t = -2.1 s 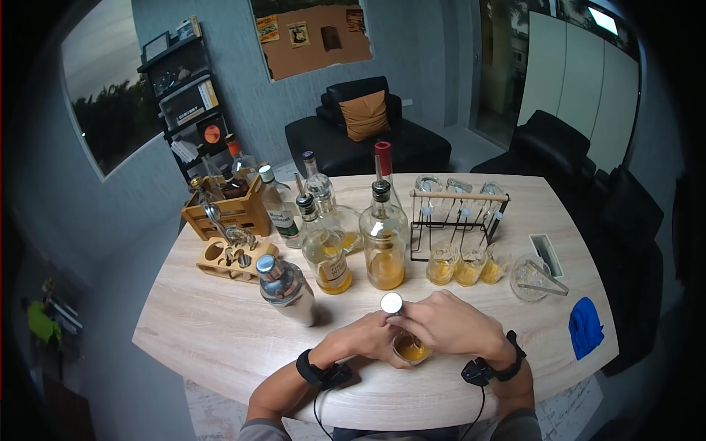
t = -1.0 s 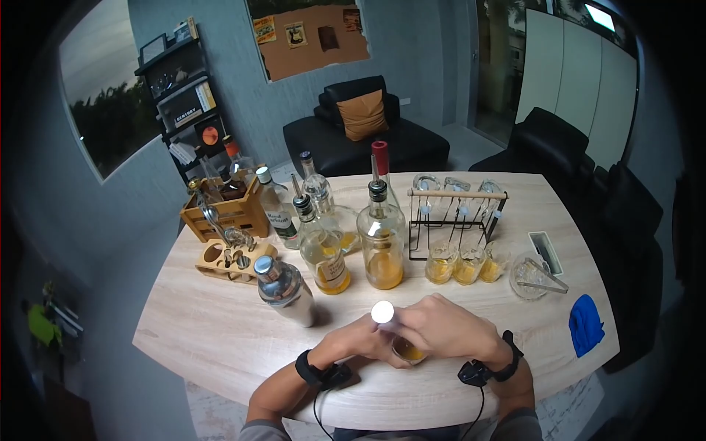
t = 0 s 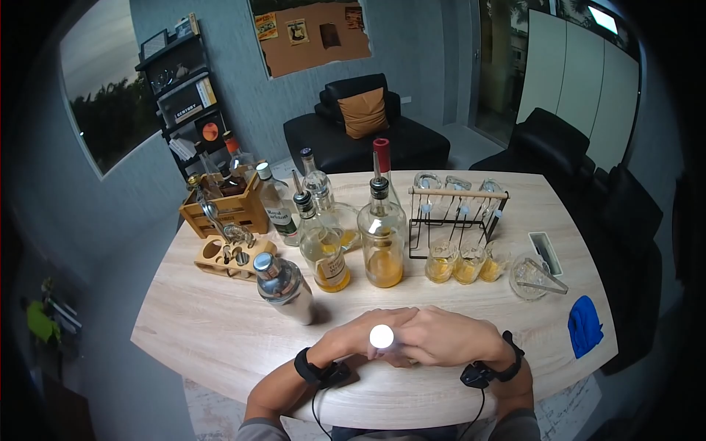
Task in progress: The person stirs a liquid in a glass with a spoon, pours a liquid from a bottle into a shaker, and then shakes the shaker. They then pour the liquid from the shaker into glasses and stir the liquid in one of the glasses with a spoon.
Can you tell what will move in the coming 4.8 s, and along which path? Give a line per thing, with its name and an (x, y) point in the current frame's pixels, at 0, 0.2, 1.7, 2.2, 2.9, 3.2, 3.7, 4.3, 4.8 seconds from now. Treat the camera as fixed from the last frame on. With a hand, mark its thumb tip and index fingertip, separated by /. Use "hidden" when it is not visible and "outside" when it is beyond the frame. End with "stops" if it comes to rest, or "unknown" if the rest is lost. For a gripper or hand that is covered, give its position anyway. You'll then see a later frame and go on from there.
long metal bar spoon: (388, 343) (402, 326) (384, 339) (388, 342) (389, 334) (393, 340) (400, 331) (397, 337) (404, 330)
right hand: (396, 355)/(387, 347) (396, 326)/(397, 322) (386, 354)/(383, 340) (396, 355)/(389, 346) (391, 342)/(385, 333) (399, 346)/(388, 334) (398, 336)/(394, 329) (397, 339)/(396, 333) (397, 329)/(400, 326)

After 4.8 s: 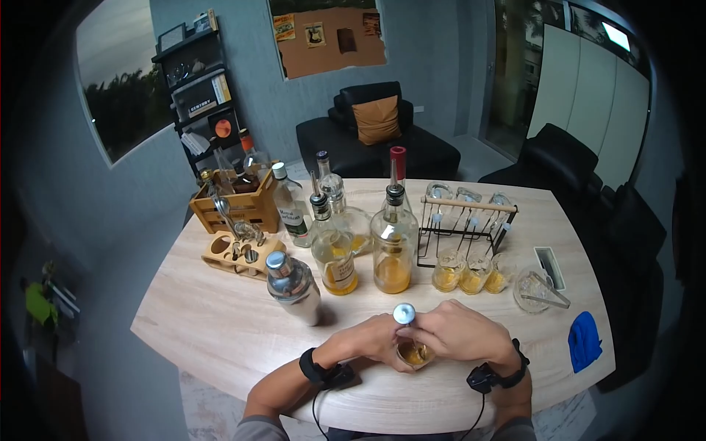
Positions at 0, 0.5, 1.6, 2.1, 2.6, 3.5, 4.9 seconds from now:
long metal bar spoon: (411, 334) (415, 326) (412, 331) (410, 332) (434, 319) (457, 321) (472, 346)
left hand: (411, 371)/(419, 340) (410, 372)/(420, 335) (408, 371)/(418, 340) (409, 374)/(418, 339) (408, 368)/(423, 326) (411, 377)/(427, 315) (443, 350)/(463, 340)
right hand: (405, 334)/(408, 331) (407, 325)/(403, 320) (407, 333)/(406, 328) (408, 333)/(398, 331) (433, 316)/(420, 313) (457, 326)/(442, 321) (466, 385)/(459, 377)

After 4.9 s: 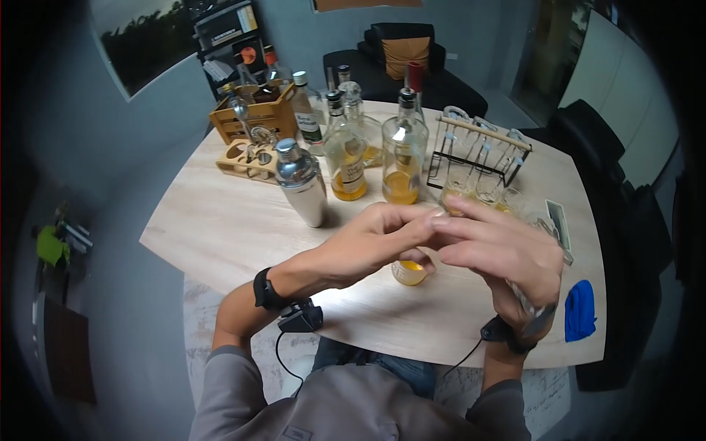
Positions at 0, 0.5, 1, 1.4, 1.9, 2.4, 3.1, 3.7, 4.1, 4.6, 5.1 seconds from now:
long metal bar spoon: (469, 243) (368, 143) (204, 170) (220, 189) stops
left hand: (437, 227)/(460, 232) (364, 138)/(395, 143) (211, 157)/(213, 163) (222, 189)/(224, 195) (225, 191)/(225, 197) (224, 192)/(223, 197) (220, 185)/(209, 186) (287, 191)/(300, 146) (399, 294)/(433, 211) (403, 286)/(436, 225) (402, 279)/(431, 234)
right hand: (457, 260)/(450, 246) (425, 260)/(407, 230) (456, 221)/(447, 214) (447, 239)/(442, 234) (442, 239)/(436, 237) (443, 234)/(438, 232) (445, 231)/(440, 230) (445, 232)/(440, 229) (481, 200)/(474, 195) (505, 134)/(519, 126) (509, 144)/(519, 141)

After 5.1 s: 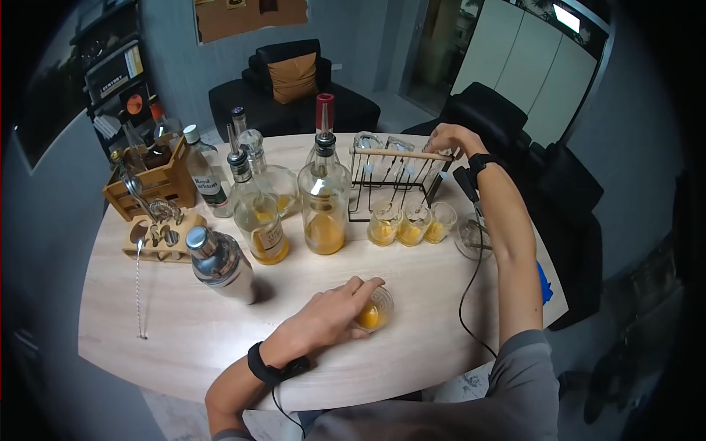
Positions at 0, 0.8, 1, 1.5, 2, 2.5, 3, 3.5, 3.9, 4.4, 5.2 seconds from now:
wide textured mixing glass: (373, 310) (367, 309) (367, 309) (367, 309) (367, 309) (367, 310) (356, 281) (370, 258) (374, 250) (381, 248) (390, 247)
small clear drinking glass: (438, 153) (439, 127) (411, 186) (413, 242) (393, 255) (398, 262) stops
left hand: (365, 336)/(379, 283) (377, 329)/(368, 241) (390, 291)/(356, 212) (420, 269)/(366, 193) (394, 312)/(353, 222) (381, 341)/(359, 275) (373, 309)/(354, 259) (375, 286)/(371, 232) (370, 277)/(377, 223) (368, 276)/(386, 224) (368, 253)/(408, 227)
right hand: (428, 158)/(435, 150) (444, 127)/(435, 109) (425, 193)/(401, 157) (417, 280)/(394, 224) (396, 290)/(379, 244) (396, 290)/(387, 255) (395, 292)/(381, 253) (396, 292)/(382, 256) (396, 293)/(381, 253) (397, 292)/(383, 248) (398, 291)/(384, 256)

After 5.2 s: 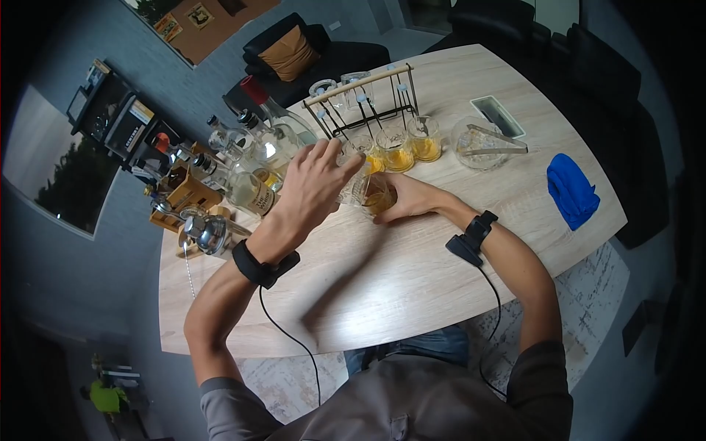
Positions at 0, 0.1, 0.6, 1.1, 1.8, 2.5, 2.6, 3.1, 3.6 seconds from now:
left hand: (332, 192)/(358, 155) (334, 188)/(364, 154) (347, 180)/(386, 173) (345, 180)/(385, 174) unknown

